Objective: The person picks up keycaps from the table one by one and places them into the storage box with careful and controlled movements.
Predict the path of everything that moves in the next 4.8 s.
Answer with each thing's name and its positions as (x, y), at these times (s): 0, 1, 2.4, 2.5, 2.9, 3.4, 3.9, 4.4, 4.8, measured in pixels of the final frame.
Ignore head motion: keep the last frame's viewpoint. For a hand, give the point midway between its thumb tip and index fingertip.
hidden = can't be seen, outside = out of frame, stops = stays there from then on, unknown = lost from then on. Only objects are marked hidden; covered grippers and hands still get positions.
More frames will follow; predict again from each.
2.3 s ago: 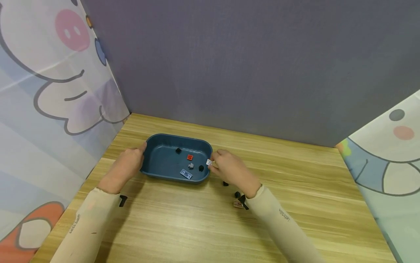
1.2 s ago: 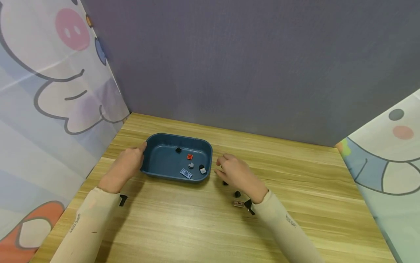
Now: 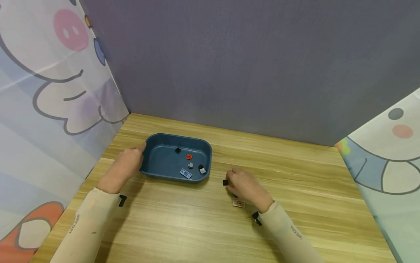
black keycap: (225, 183) (221, 172) (177, 167) stops
right hand: (228, 188) (223, 176) (178, 161) (181, 162) (203, 169) (233, 180) (253, 190) (254, 195) (253, 194)

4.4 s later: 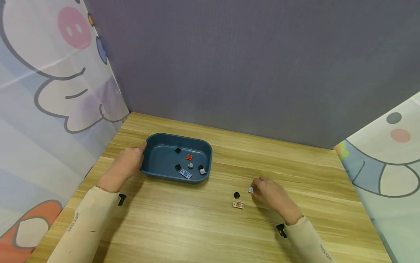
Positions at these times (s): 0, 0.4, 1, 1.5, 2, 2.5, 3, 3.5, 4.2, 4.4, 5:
white keycap: (251, 190) (250, 189) (235, 172) (207, 157) (183, 152) (176, 160) stops
right hand: (254, 196) (253, 195) (238, 177) (207, 162) (182, 157) (180, 155) (187, 157) (201, 166) (226, 183) (234, 189) (244, 206)

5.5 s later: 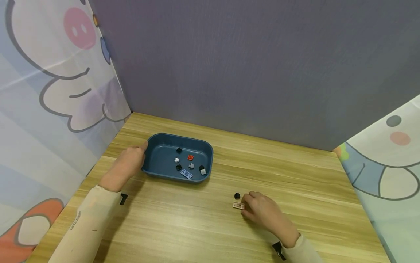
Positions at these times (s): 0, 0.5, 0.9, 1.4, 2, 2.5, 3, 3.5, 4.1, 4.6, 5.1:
tan printed rectangular keycap: (238, 206) (239, 206) (237, 202) (232, 178) (207, 155) (202, 150) (202, 157) stops
right hand: (243, 213) (243, 213) (242, 208) (233, 184) (210, 161) (204, 155) (205, 153) (214, 161) (230, 176) (239, 192) (239, 201)

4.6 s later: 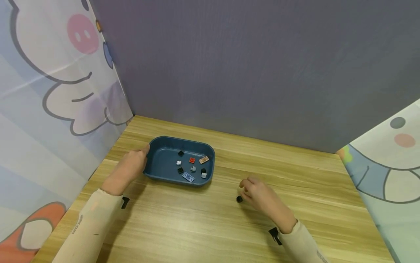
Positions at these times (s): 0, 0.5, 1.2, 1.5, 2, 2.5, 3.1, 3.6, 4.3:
black keycap: (240, 199) (239, 199) (239, 199) (239, 198) (230, 181) (202, 161) (170, 158) (164, 166) (164, 166)
right hand: (241, 195) (241, 204) (240, 203) (239, 203) (230, 185) (200, 165) (166, 161) (165, 163) (187, 164)

